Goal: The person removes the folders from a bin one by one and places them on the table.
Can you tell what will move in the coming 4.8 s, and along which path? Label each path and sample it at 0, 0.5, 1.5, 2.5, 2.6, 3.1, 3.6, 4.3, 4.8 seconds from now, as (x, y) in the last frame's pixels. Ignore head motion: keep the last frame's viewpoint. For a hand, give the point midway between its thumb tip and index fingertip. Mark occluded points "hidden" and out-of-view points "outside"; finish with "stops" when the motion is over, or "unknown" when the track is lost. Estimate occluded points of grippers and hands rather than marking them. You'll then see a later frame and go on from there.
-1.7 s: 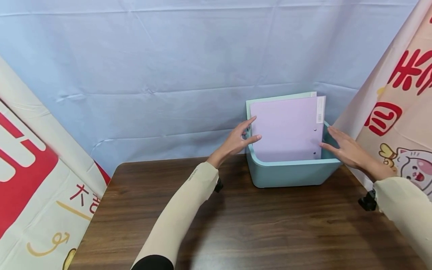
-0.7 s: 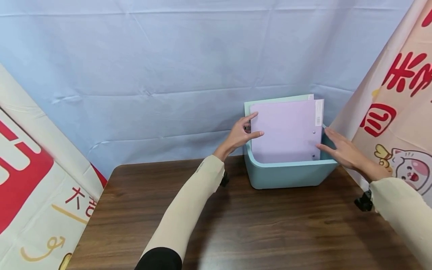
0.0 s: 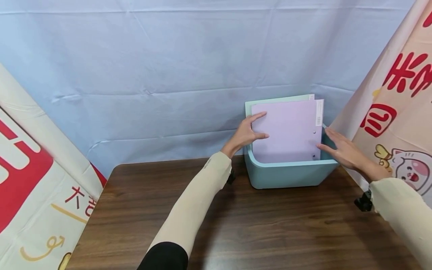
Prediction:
lavender folder: (288, 134) (288, 134) (286, 133) (284, 128) (283, 125) (277, 116) (271, 111) (264, 102) (259, 98)
left hand: (273, 124) (277, 124) (272, 125) (266, 118) (265, 116) (256, 113) (247, 111) (235, 106) (228, 103)

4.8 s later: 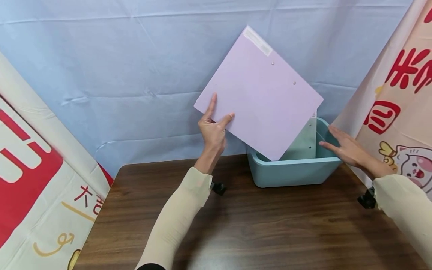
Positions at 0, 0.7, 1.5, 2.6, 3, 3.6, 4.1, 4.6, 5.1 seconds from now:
lavender folder: (260, 97) (242, 94) (219, 98) (183, 111) (172, 120) (171, 132) (173, 144) (169, 155) (165, 164)
left hand: (230, 104) (210, 104) (187, 109) (154, 119) (145, 123) (144, 127) (146, 133) (145, 138) (144, 142)

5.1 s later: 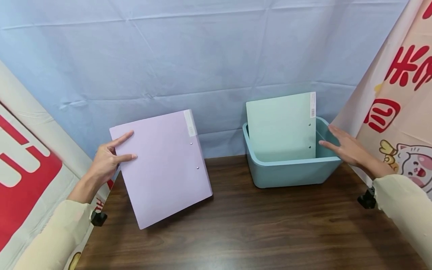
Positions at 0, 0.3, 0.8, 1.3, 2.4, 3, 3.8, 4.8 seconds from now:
lavender folder: (163, 166) (160, 171) (156, 176) (152, 181) (139, 191) (133, 197) (134, 200) (138, 202)
left hand: (141, 144) (141, 147) (137, 149) (136, 152) (128, 164) (125, 170) (127, 171) (129, 166)

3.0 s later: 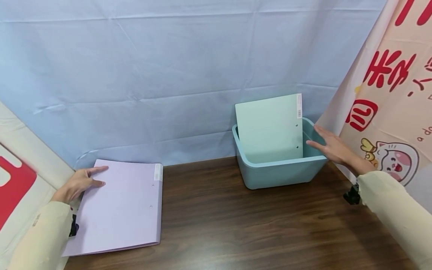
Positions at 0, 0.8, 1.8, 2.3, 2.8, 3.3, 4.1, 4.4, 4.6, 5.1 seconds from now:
lavender folder: (120, 205) (122, 208) (128, 212) stops
left hand: (111, 176) (112, 178) (115, 173) (120, 166) (127, 164) (138, 161) (157, 158) (162, 157) (166, 156) (176, 155)

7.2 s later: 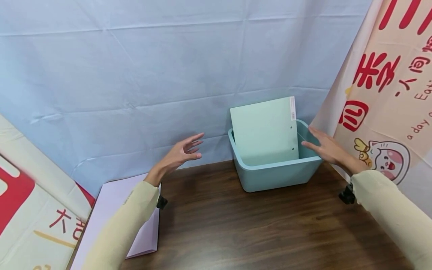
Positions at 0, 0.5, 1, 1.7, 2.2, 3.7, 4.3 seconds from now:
left hand: (208, 145) (218, 140) (230, 136) (241, 131) (247, 129) (257, 125) (260, 126)

